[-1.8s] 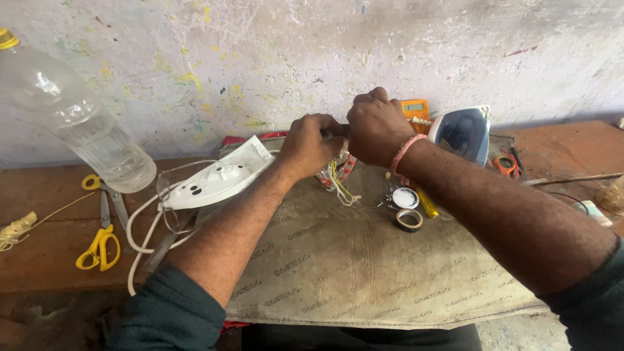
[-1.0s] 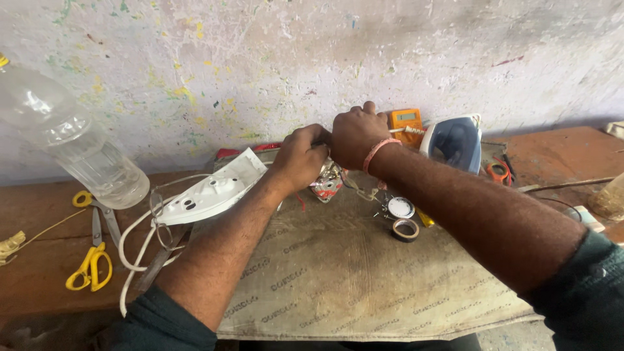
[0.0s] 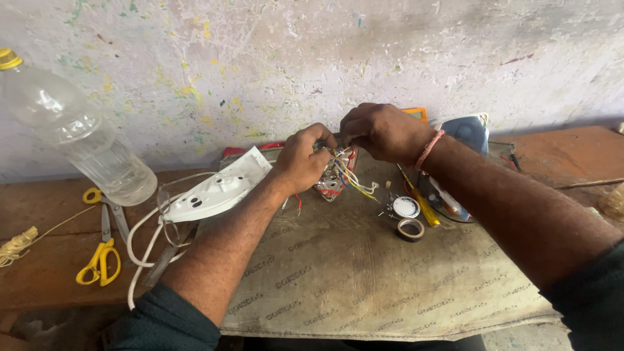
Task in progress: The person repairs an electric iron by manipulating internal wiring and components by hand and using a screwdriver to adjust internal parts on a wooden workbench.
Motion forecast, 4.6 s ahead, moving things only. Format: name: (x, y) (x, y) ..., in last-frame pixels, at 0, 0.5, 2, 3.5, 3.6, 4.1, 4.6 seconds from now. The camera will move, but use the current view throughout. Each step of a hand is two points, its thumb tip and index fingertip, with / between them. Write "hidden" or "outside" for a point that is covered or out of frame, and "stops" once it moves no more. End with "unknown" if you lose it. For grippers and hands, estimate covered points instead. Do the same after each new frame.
iron soleplate assembly with wires: (333, 171) (336, 170) (374, 180) (334, 199) stops
black electrical tape roll: (410, 229) (410, 229) (410, 229) (403, 212) (392, 204) (386, 190) (381, 198)
left hand: (326, 151)/(329, 145) (330, 150)/(332, 144) (355, 207)/(364, 218) (292, 184)/(292, 176) (317, 193)/(313, 182) (380, 195)/(376, 188) (366, 153)/(358, 157)
right hand: (354, 146)/(345, 141) (351, 136)/(349, 136) (395, 185)/(391, 191) (404, 227)/(408, 218) (394, 215)/(399, 210) (385, 204)/(390, 199) (385, 213)/(389, 212)

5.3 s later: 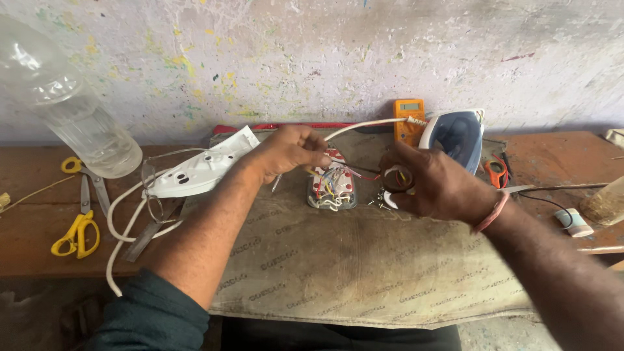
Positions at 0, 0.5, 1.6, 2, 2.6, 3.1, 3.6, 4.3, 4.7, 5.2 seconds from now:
iron soleplate assembly with wires: (331, 181) (331, 181) (331, 181) (331, 181) (331, 181) (331, 181) (339, 176) (342, 175) (345, 176) (370, 143)
black electrical tape roll: (397, 178) (411, 166) hidden hidden hidden hidden (396, 187) stops
strip of black tape: hidden hidden hidden hidden (365, 176) (371, 173) (369, 199) (365, 204) (366, 205) (384, 200)
left hand: (327, 161)/(327, 149) (387, 199)/(389, 152) (339, 145)/(333, 153) (336, 149)/(332, 165) (363, 152)/(350, 172) (302, 129)/(297, 137) (311, 181)/(340, 158) (332, 185)/(345, 172) (331, 189)/(339, 186) (346, 154)/(346, 154)
right hand: (390, 195)/(386, 166) (404, 182)/(377, 153) (467, 143)/(480, 124) (389, 218)/(387, 197) (356, 184)/(362, 174) (372, 188)/(379, 190) (367, 209)/(373, 210) (363, 213)/(369, 213) (364, 214)/(371, 213) (379, 206)/(385, 209)

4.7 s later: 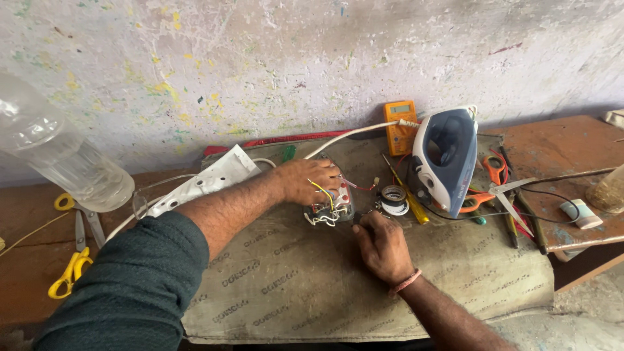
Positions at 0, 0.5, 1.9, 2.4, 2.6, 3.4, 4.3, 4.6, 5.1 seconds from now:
iron soleplate assembly with wires: (330, 196) (347, 164) (303, 164) (323, 159) (324, 151) (304, 153) (301, 151) (302, 157) (299, 159)
strip of black tape: (359, 218) (376, 213) (341, 107) (365, 100) (370, 79) (325, 118) (333, 107) (337, 121) (339, 119)
left hand: (323, 203)/(332, 199) (334, 167)/(333, 167) (326, 192)/(325, 185) (335, 131)/(338, 126) (342, 132)/(340, 119) (335, 138)/(327, 108) (335, 137)/(330, 109) stops
right hand: (358, 228)/(364, 226) (372, 219)/(378, 221) (340, 114)/(347, 120) (363, 107)/(367, 113) (374, 92)/(379, 87) (335, 120)/(334, 115) (349, 95)/(347, 91) (350, 115)/(348, 113) (354, 115)/(350, 113)

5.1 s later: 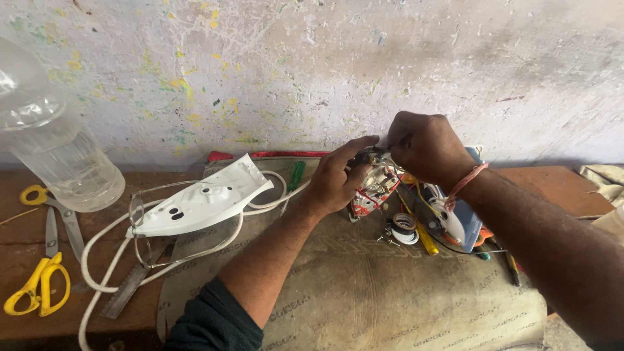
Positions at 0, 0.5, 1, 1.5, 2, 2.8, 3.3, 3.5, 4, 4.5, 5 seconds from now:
strip of black tape: (380, 146) (377, 153) (378, 151) (378, 155) (375, 157) (375, 158) (379, 154) (377, 154) (376, 153) stops
left hand: (369, 165)/(375, 139) (369, 167)/(373, 149) (369, 167)/(369, 154) (369, 167)/(372, 153) (369, 169)/(376, 144) (369, 168)/(376, 150) (370, 168)/(371, 157) (367, 167)/(369, 159) (379, 178)/(372, 159) (370, 164)/(363, 158) (365, 157)/(366, 152)
right hand: (395, 144)/(392, 141) (394, 148)/(394, 145) (395, 151)/(393, 149) (393, 154)/(394, 152) (395, 156)/(391, 151) (393, 158)/(389, 154) (393, 159)/(390, 155) (392, 160)/(391, 155) (376, 161)/(377, 158) (385, 142)/(389, 143) (376, 159)/(372, 148)

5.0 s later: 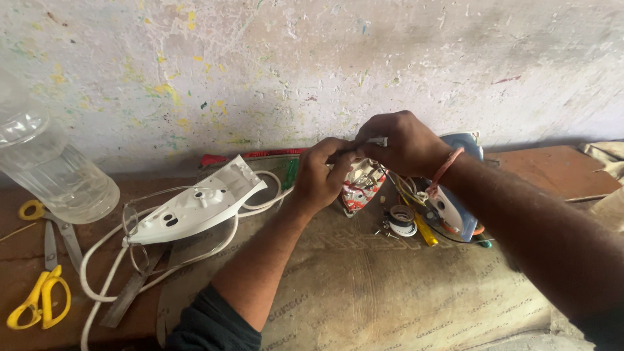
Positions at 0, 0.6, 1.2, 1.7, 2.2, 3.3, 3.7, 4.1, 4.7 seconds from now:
iron soleplate assembly with wires: (362, 182) (363, 185) (365, 185) (374, 184) (375, 185) (372, 185) (372, 186) (374, 188) (379, 182)
left hand: (351, 153)/(352, 148) (350, 154)/(356, 147) (353, 153)/(354, 146) (359, 168)/(358, 153) (367, 169)/(366, 147) (366, 166)/(364, 158) stops
right hand: (363, 155)/(359, 144) (360, 156)/(362, 147) (366, 154)/(366, 149) (376, 147)/(376, 142) (373, 152)/(371, 148) (377, 153)/(368, 150) (381, 160)/(371, 151) (380, 155)/(380, 156) (385, 136)/(388, 141)

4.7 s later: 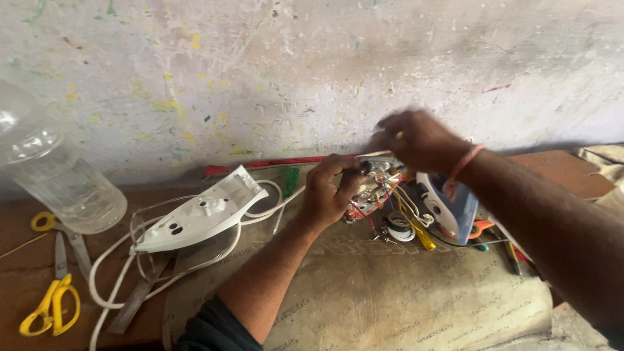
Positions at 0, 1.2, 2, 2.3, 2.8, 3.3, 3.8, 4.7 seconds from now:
iron soleplate assembly with wires: (373, 187) (364, 192) (366, 192) (365, 191) (359, 194) (363, 190) (361, 193) (364, 201)
left hand: (361, 175)/(359, 168) (354, 167)/(353, 162) (357, 174)/(359, 156) (352, 173)/(358, 161) (336, 164)/(343, 155) (344, 168)/(350, 163) (345, 168)/(350, 161) (347, 172)/(354, 165)
right hand: (378, 144)/(382, 148) (364, 168)/(362, 163) (370, 162)/(369, 155) (366, 163)/(361, 157) (362, 168)/(359, 161) (364, 165)/(358, 161) (362, 167)/(359, 163) (364, 180)/(351, 175)

